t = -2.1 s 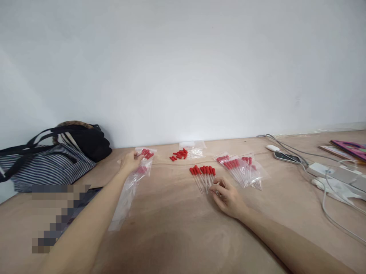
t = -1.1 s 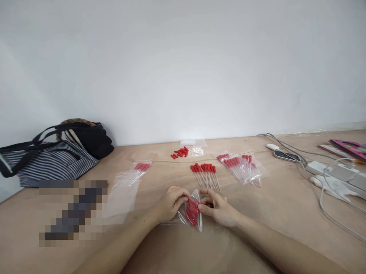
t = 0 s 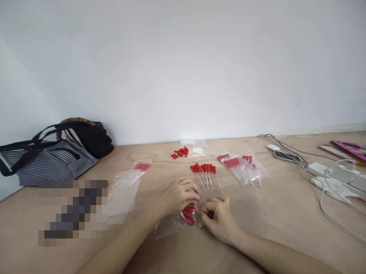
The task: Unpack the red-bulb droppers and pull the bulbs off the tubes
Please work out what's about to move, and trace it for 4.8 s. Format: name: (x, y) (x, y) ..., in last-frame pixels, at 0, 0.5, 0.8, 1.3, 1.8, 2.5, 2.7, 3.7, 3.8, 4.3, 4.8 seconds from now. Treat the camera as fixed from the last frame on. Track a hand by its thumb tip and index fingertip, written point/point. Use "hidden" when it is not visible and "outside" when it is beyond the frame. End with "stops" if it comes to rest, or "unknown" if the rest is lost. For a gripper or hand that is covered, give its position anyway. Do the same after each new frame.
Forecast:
clear zip bag: (179, 221) (179, 224) (180, 225) (180, 225) (182, 223) (186, 216) stops
left hand: (196, 198)/(198, 203) (197, 204)/(196, 210) (195, 205)/(197, 210) (195, 203)/(198, 211) (196, 207)/(198, 210) (193, 209)/(197, 191) (187, 229)/(187, 195) (187, 228)/(188, 198) stops
right hand: (202, 213)/(205, 225) (198, 207)/(205, 223) (197, 209)/(202, 223) (200, 212)/(201, 223) (202, 209)/(199, 217) (205, 205)/(201, 206) (201, 208)/(198, 209) (194, 213)/(194, 208) (195, 213)/(196, 208) (195, 213)/(195, 211) (202, 210)/(196, 211)

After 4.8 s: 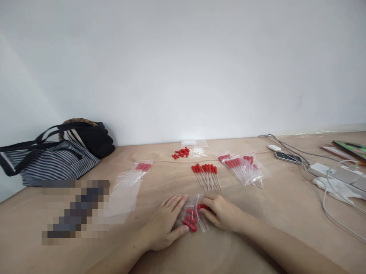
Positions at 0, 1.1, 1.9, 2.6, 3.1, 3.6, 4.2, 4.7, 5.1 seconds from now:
pair of red-bulb droppers: (197, 208) (211, 177) (186, 176) stops
left hand: (188, 229)/(188, 199) (197, 182)/(201, 179) (193, 175)/(188, 174) (185, 229)/(190, 201) (189, 227)/(193, 204) (188, 227)/(193, 204) unknown
right hand: (203, 210)/(197, 211) (217, 174)/(217, 174) (212, 204)/(211, 205) (204, 214)/(201, 214) (198, 226)/(199, 223) (199, 224)/(196, 218) (196, 231)/(195, 221) (200, 226)/(203, 223) (203, 227)/(203, 228)

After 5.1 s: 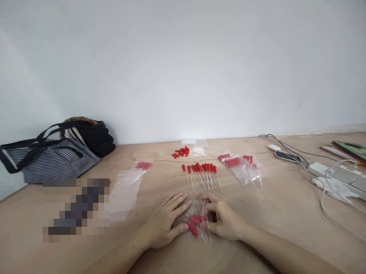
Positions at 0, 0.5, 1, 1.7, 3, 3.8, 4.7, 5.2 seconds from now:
red-bulb dropper: hidden (218, 190) (221, 174) stops
red-bulb dropper: hidden hidden hidden hidden (187, 221) (187, 221) (196, 208) (227, 174)
right hand: (202, 225)/(203, 225) (228, 183)/(226, 182) (219, 164)/(218, 163) (210, 221)/(206, 220) (223, 162)/(223, 162) (207, 227)/(202, 230) (207, 206)/(208, 209) (229, 159)/(228, 164)

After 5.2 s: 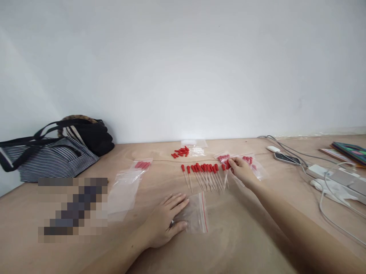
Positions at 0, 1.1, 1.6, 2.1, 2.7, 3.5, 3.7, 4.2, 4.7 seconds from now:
clear zip bag: hidden (146, 179) (136, 191) (140, 192) stops
clear zip bag: (137, 171) (137, 171) (137, 171) (152, 188) (177, 214) (176, 242) (176, 243) stops
right hand: (229, 160)/(227, 165) (220, 192)/(216, 190) (217, 193)/(214, 190) (216, 193)/(212, 188) (207, 200)/(205, 201) (202, 220)/(200, 227) (205, 224)/(200, 224) (205, 227)/(207, 232) (205, 225)/(204, 230)

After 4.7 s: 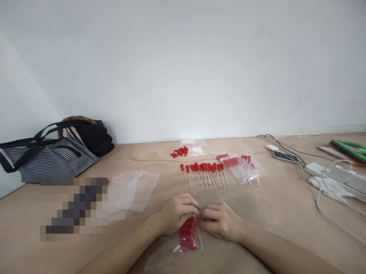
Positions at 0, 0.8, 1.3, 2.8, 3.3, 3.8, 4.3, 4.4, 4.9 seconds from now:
clear zip bag: (176, 242) (180, 242) (188, 230) (188, 229) (189, 229) (189, 225) (184, 227) stops
small bunch of red-bulb droppers: hidden hidden hidden hidden hidden (204, 203) (205, 177) (200, 174) (176, 174)
left hand: (196, 212)/(200, 220) (196, 213)/(196, 225) (193, 240)/(197, 203) (189, 235)/(190, 206) (188, 234)/(190, 207) (186, 231)/(188, 206) (192, 188)/(193, 181) (197, 185)/(197, 183) (183, 176)/(176, 182)
right hand: (204, 223)/(202, 228) (204, 225)/(206, 228) (209, 217)/(206, 221) (198, 223)/(201, 217) (203, 215)/(203, 217) (211, 199)/(212, 199) (214, 165)/(214, 165) (205, 166)/(206, 166) (203, 176)/(204, 178)

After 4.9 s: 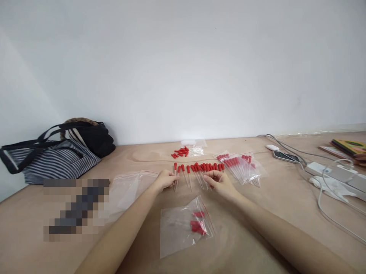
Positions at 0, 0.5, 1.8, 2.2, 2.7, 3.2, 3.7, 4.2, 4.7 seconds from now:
clear zip bag: (184, 227) (184, 227) (193, 218) (192, 217) (193, 217) (195, 218) (196, 218) (195, 216) (191, 220)
bunch of red-bulb droppers: (189, 224) (189, 224) (195, 218) (198, 218) (202, 216) (205, 216) (208, 215) (210, 203) (229, 180)
left hand: (184, 176)/(177, 182) (186, 176)/(179, 180) (188, 220)/(192, 208) (188, 220)/(191, 208) (187, 220)/(191, 211) (186, 222)/(190, 200) (187, 224)/(195, 206) (185, 223)/(192, 206) (194, 194)/(199, 188)
right hand: (203, 176)/(204, 178) (208, 212)/(205, 212) (203, 234)/(196, 218) (203, 227)/(202, 220) (209, 222)/(210, 222) (214, 223)/(213, 219) (213, 224)/(217, 220) (213, 203)/(213, 200) (232, 174)/(233, 172)

